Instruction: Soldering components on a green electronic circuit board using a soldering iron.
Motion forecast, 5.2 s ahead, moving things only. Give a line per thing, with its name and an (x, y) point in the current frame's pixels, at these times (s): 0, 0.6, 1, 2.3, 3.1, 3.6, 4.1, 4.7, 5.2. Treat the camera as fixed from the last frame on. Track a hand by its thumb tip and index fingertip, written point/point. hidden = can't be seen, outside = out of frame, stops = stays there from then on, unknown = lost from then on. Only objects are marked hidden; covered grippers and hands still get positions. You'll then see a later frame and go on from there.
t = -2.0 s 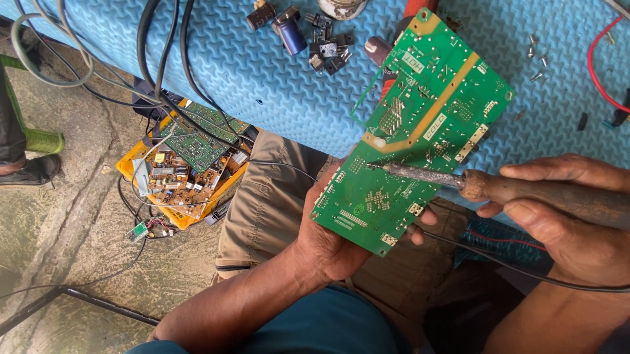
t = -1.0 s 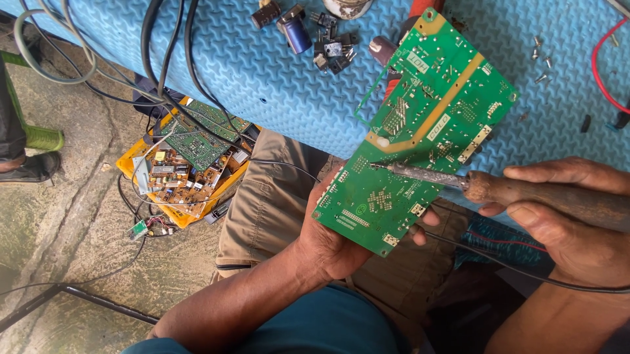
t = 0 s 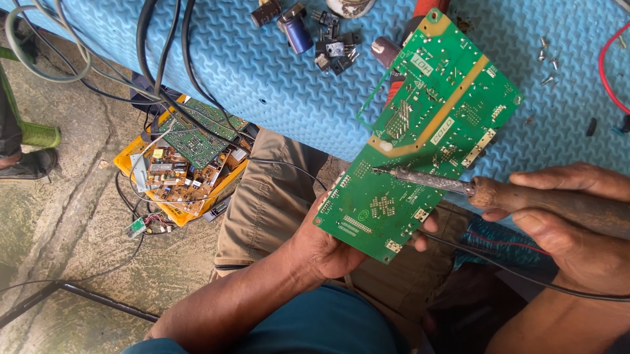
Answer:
green circuit board with yellow transformer: (419, 140) (417, 139) (419, 138) (419, 141) (434, 142) (433, 142) (434, 141) (440, 141) (441, 138)
wooden-handled soldering iron: (511, 197) (506, 199) (507, 199) (550, 194) (485, 286) (464, 283) (441, 284) stops
left hand: (363, 176)/(426, 182) (369, 181)/(424, 184) (373, 176)/(424, 177) (364, 166)/(422, 160) (354, 184)/(380, 189) (354, 182)/(382, 186) (355, 177)/(383, 180) (364, 184)/(390, 187) (365, 186)/(393, 186)
right hand: (522, 217)/(518, 173) (524, 228)/(513, 178) (525, 222)/(516, 177) (572, 216)/(564, 175) (489, 318)/(458, 292) (461, 304)/(449, 284) (436, 305)/(427, 303) (439, 306)/(457, 279) (450, 303)/(468, 279)

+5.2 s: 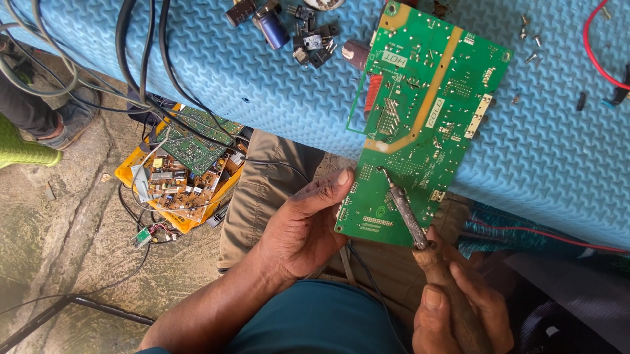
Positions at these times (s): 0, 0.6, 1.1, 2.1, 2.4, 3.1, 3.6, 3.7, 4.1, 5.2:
left hand: (348, 178)/(378, 177) (348, 173)/(373, 167) (350, 169)/(377, 163) (354, 167)/(355, 168) (353, 165)/(358, 170) (353, 165)/(361, 172) (360, 167)/(385, 153) (360, 161)/(387, 157) (359, 157)/(380, 160) (361, 158)/(380, 163)
right hand: (441, 290)/(457, 265) (417, 290)/(444, 267) (424, 289)/(437, 270) (423, 288)/(449, 264) (421, 287)/(449, 264) (428, 288)/(429, 270) (453, 311)/(440, 262) (448, 303)/(437, 272) (447, 293)/(434, 281) (448, 289)/(435, 279)

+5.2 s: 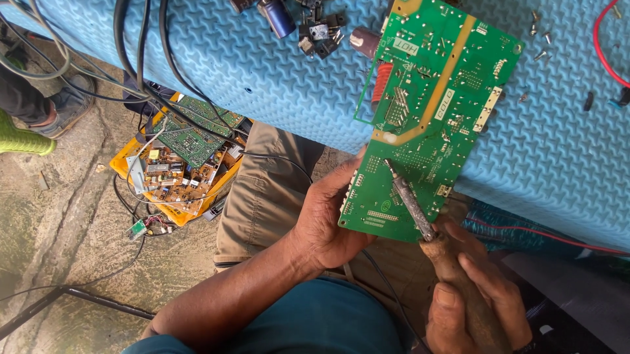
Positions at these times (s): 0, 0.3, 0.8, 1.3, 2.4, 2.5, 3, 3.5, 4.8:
green circuit board with yellow transformer: (430, 117) (431, 117) (429, 118) (428, 118) (427, 120) (425, 119) (410, 117) (403, 118) (498, 130)
wooden-handled soldering iron: (445, 264) (444, 264) (441, 264) (442, 265) (441, 267) (440, 266) (461, 273) (417, 242) outside
left hand: (367, 155)/(387, 160) (368, 153)/(396, 160) (366, 150)/(400, 149) (370, 158)/(400, 158) (370, 165)/(387, 139) (373, 177)/(383, 164) (367, 173)/(378, 165) (366, 169)/(383, 165) outside
right hand: (456, 290)/(444, 280) (452, 289)/(440, 276) (448, 291)/(438, 282) (450, 294)/(438, 272) (447, 293)/(437, 271) (445, 290)/(433, 285) (451, 325)/(445, 277) (392, 240)/(404, 263) (590, 251)/outside

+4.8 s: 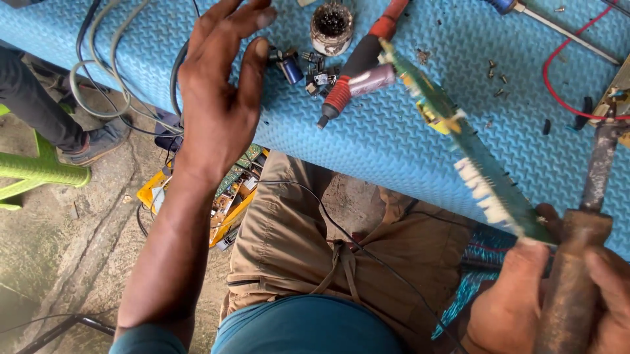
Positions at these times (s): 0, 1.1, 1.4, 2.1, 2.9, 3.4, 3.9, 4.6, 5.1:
green circuit board with yellow transformer: (463, 148) (553, 133) (554, 143) (563, 146) (553, 169) (462, 135) (450, 117) (458, 139) (454, 139)
wooden-handled soldering iron: (581, 241) (608, 263) (609, 262) (602, 268) outside (529, 279) (527, 273) (548, 281) (540, 290)
left hand: (260, 40)/(270, 21) (401, 200)/(397, 176) (438, 198)/(436, 169) (496, 206)/(528, 190) (474, 200)/(504, 178) (410, 169)/(431, 155) (400, 143)/(413, 123) (417, 175)/(432, 162) (399, 172)/(424, 160)
right hand: (545, 243)/(592, 255) (562, 245)/(621, 254) (556, 248)/(620, 261) (532, 248)/(616, 274) (586, 308)/outside (507, 293)/(544, 286) (503, 287)/(548, 287) (523, 291)/(561, 293) (513, 305)/(580, 317)

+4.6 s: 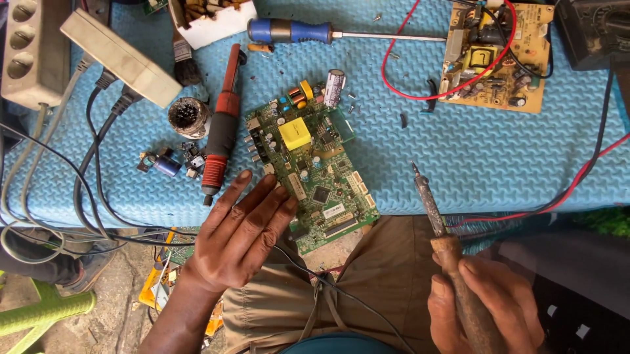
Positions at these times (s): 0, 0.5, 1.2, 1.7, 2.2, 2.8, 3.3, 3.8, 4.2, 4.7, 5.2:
green circuit board with yellow transformer: (310, 171) (307, 173) (302, 174) (299, 171) (296, 169) stops
wooden-handled soldering iron: (452, 261) (443, 274) (398, 257) (364, 239) (342, 224) (329, 222) (326, 221) (329, 225) (327, 224) stops
left hand: (291, 215)/(292, 202) (272, 220)/(290, 201) (264, 233)/(286, 202) (294, 247)/(309, 224) (289, 242)/(302, 224) (288, 250)/(298, 218) (305, 257)/(299, 216) stops
right hand: (438, 278)/(462, 268) (432, 296)/(474, 290) (390, 286)/(413, 268) (363, 268)/(383, 247) (331, 251)/(348, 228) (323, 245)/(337, 232) (320, 242)/(329, 229) (316, 246)/(330, 232) (315, 244)/(326, 231) (316, 238)/(324, 229) (317, 237)/(326, 227)

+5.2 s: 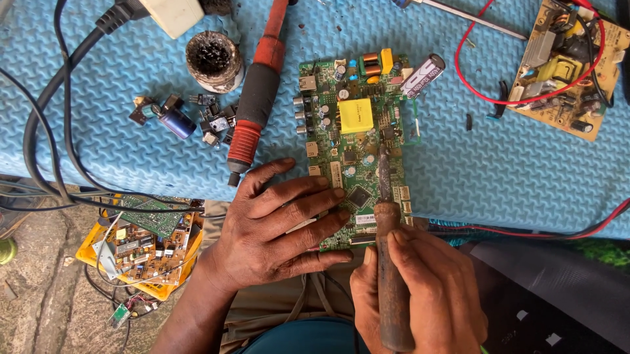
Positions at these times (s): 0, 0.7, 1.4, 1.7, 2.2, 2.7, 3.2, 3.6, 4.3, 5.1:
left hand: (350, 260)/(347, 216) (352, 261)/(346, 217) (348, 259)/(347, 215) (350, 259)/(346, 216) (352, 261)/(347, 215) (350, 261)/(347, 217) (350, 261)/(346, 216) (352, 261)/(346, 216) (351, 259)/(346, 214) outside/(354, 270)
right hand: (374, 247)/(391, 238) (366, 248)/(387, 237) (374, 256)/(395, 241) (372, 260)/(397, 242) (374, 249)/(391, 239) (369, 255)/(396, 238) (368, 249)/(389, 235) (367, 248)/(390, 236) (374, 246)/(395, 235) (373, 252)/(387, 239)

